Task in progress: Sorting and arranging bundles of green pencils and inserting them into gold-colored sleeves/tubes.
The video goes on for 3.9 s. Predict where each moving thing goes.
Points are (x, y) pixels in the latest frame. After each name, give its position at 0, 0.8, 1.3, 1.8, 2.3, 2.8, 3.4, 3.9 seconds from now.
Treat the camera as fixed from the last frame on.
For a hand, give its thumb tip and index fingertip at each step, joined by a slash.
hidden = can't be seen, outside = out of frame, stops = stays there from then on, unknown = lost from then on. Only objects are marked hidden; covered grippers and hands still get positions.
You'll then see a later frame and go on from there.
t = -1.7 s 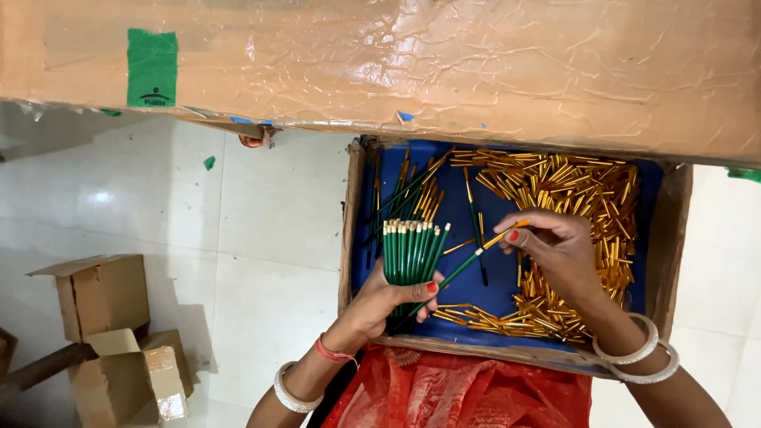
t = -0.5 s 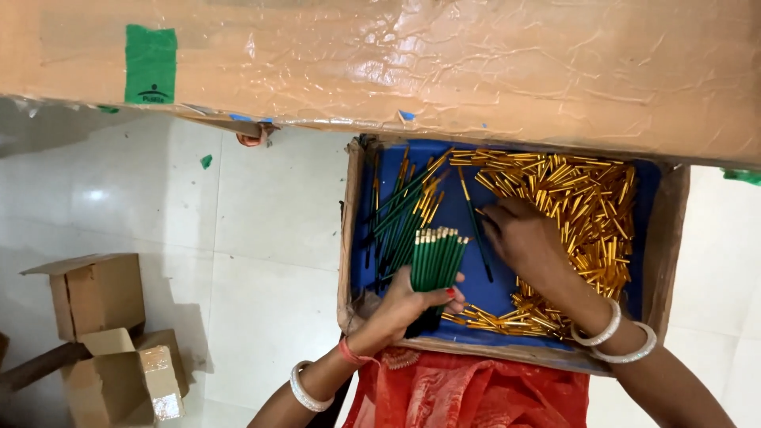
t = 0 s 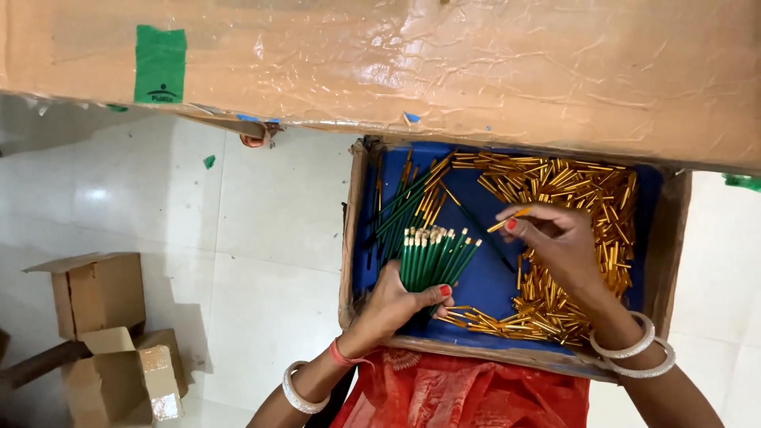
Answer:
bundle of green pencils: (426, 269) (422, 268) (426, 273) (429, 279) (433, 284) (435, 283) (415, 260) (428, 278)
gold sleeve: (508, 221) (462, 253) hidden hidden hidden hidden hidden hidden
gold sleeve: hidden hidden hidden hidden (539, 247) (519, 263) (466, 253) hidden
green pencil: hidden hidden hidden hidden (479, 292) (473, 299) (436, 268) hidden
left hand: (448, 290)/(446, 289) (402, 278)/(414, 256) unknown
right hand: (509, 224)/(503, 214) (475, 222)/(470, 204) (489, 194)/(485, 182) (523, 245)/(510, 229) (545, 246)/(535, 240) (523, 254)/(512, 253) (517, 260)/(512, 241) (551, 241)/(535, 236)

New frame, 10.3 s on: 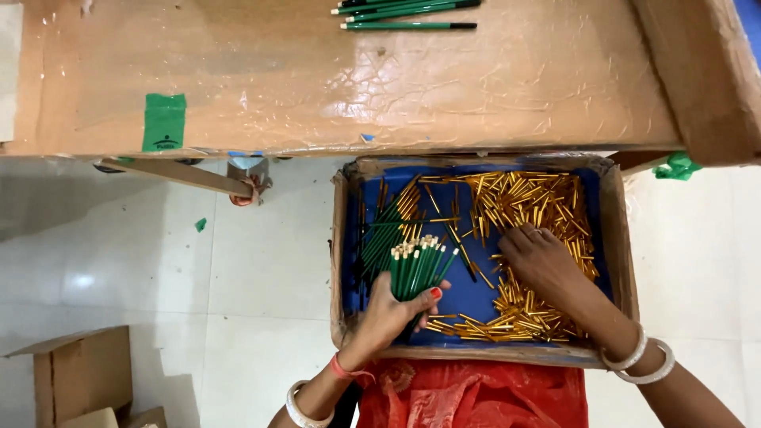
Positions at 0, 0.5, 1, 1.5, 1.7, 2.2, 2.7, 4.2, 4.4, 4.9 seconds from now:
bundle of green pencils: (414, 273) (422, 285) (429, 288) (424, 288) (425, 290) (423, 290) (435, 301) (382, 268) (367, 261) (357, 255)
gold sleeve: hidden hidden (506, 255) (517, 266) (518, 266) hidden hidden hidden hidden hidden
gold sleeve: hidden hidden hidden hidden hidden hidden (527, 282) (439, 264) stops
green pencil: hidden (457, 294) (461, 286) (467, 300) (469, 304) (467, 302) (480, 320) (422, 278) stops
left hand: (439, 291)/(444, 288) (452, 298)/(456, 294) (455, 300)/(457, 297) (454, 306)/(456, 301) (455, 308)/(457, 303) (452, 309)/(453, 303) (464, 324)/(464, 316) (409, 273)/(415, 271) (398, 267)/(406, 264) (390, 259)/(397, 258)
right hand: (518, 263)/(505, 242) (532, 257)/(524, 245) (528, 263)/(521, 253) (532, 261)/(530, 243) (536, 259)/(536, 240) (551, 273)/(547, 259) (535, 276)/(530, 267) (445, 232)/(456, 226) (444, 234)/(464, 234) (449, 269)/(446, 256)

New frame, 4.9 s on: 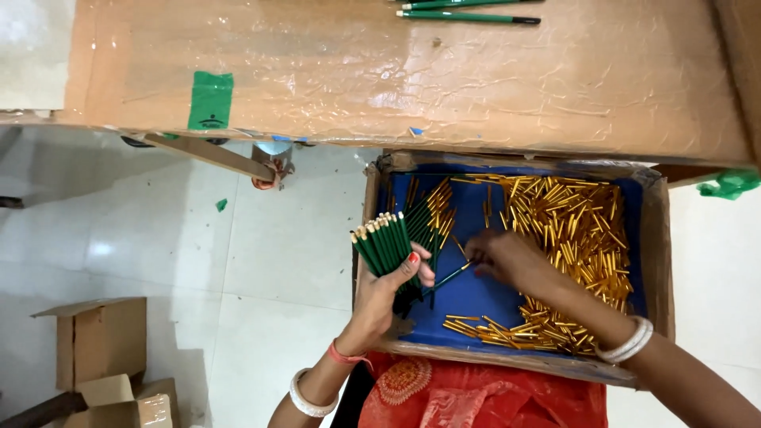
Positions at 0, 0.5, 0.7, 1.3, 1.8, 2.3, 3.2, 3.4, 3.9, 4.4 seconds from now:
bundle of green pencils: (386, 252) (400, 261) (377, 250) (378, 254) (428, 280) (408, 262) (422, 272) (446, 297) (389, 250) (438, 282)
gold sleeve: hidden hidden hidden hidden hidden (502, 214) (509, 240) (487, 244) (430, 218) hidden
green pencil: hidden hidden hidden hidden hidden (449, 258) (464, 282) (452, 267) hidden hidden
left hand: (420, 258)/(426, 257) (431, 268)/(435, 267) (407, 254)/(415, 251) (406, 256)/(412, 255) (448, 300)/(448, 294) (439, 272)/(444, 273) (452, 287)/(460, 298) (446, 295)/(441, 284) (408, 261)/(414, 250) (457, 301)/(462, 290)
right hand: (473, 271)/(471, 258) (451, 210)/(443, 204) (473, 212)/(463, 209) (454, 239)/(433, 230) (444, 235)/(420, 223) (514, 211)/(502, 206) (516, 232)/(505, 227) (492, 239)/(482, 238) (463, 192)/(453, 172) (502, 229)/(501, 220)

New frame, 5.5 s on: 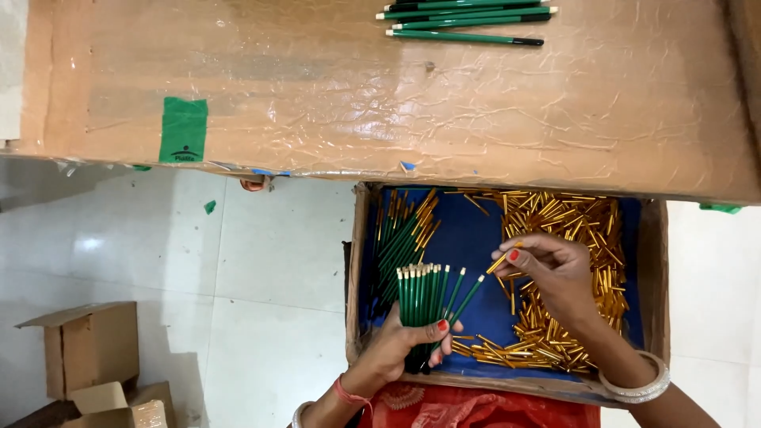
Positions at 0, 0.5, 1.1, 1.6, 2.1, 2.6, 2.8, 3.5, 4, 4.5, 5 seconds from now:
bundle of green pencils: (421, 304) (422, 300) (412, 289) (409, 297) (413, 299) (392, 281) (391, 276) (398, 288) (426, 312) (420, 300) (431, 296)
gold sleeve: (503, 258) (499, 269) (468, 266) (468, 266) (468, 266) hidden hidden hidden hidden hidden hidden
green pencil: (459, 310) (458, 314) (443, 275) (443, 275) (443, 275) hidden hidden hidden hidden hidden hidden
gold sleeve: hidden hidden hidden (514, 271) (487, 283) (466, 271) (466, 271) hidden hidden hidden hidden
green pencil: hidden hidden hidden (458, 315) (454, 312) (434, 281) (434, 281) hidden hidden hidden hidden
gold sleeve: hidden hidden hidden hidden hidden hidden hidden (474, 257) (460, 257) (469, 279) hidden
green pencil: hidden hidden hidden hidden hidden hidden hidden (433, 303) (431, 286) hidden hidden
left hand: (448, 321)/(454, 322) (446, 323)/(453, 327) (397, 300)/(404, 268) (440, 316)/(443, 309) (441, 323)/(438, 321) (411, 294)/(419, 281) (417, 285)/(425, 285) (428, 300)/(426, 310) (421, 308)/(424, 296) (441, 306)/(450, 297) (455, 312)/(460, 308)
right hand: (512, 253)/(504, 245) (509, 260)/(503, 253) (498, 280)/(502, 273) (520, 268)/(509, 264) (491, 277)/(482, 274) (458, 206)/(456, 194) (452, 205)/(456, 197) (483, 249)/(473, 247) (463, 255)/(454, 256) (510, 231)/(483, 218) (519, 251)/(519, 244)

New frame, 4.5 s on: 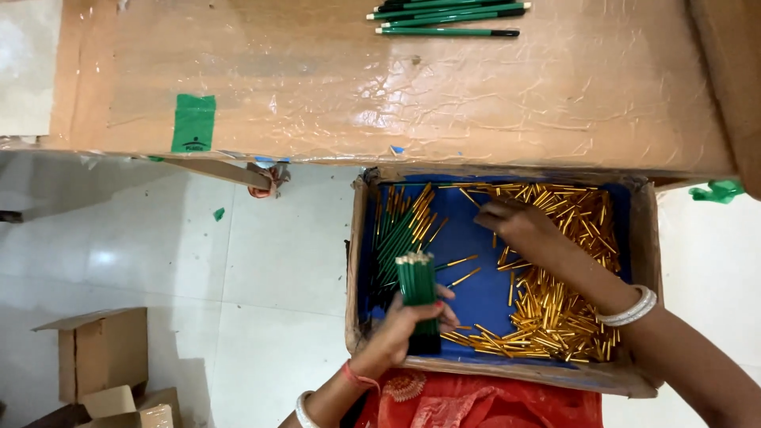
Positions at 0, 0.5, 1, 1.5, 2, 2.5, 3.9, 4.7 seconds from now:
bundle of green pencils: (419, 297) (429, 292) (424, 293) (421, 293) (442, 308) (405, 283) (410, 288) (435, 301)
gold sleeve: hidden hidden (517, 255) (503, 262) (476, 262) (464, 259) hidden hidden
green pencil: hidden hidden (465, 302) (462, 301) (444, 279) hidden hidden hidden
left hand: (439, 303)/(448, 295) (452, 307)/(457, 303) (455, 306)/(461, 318) (453, 307)/(458, 315) (425, 308)/(429, 283) (429, 296)/(436, 297) (419, 294)/(427, 286) (460, 317)/(466, 319)
right hand: (506, 230)/(479, 218) (514, 249)/(514, 243) (520, 263)/(510, 257) (505, 266)/(499, 257) (486, 251)/(479, 243) (498, 241)/(502, 233) (513, 259)/(504, 242) (507, 250)/(501, 243)

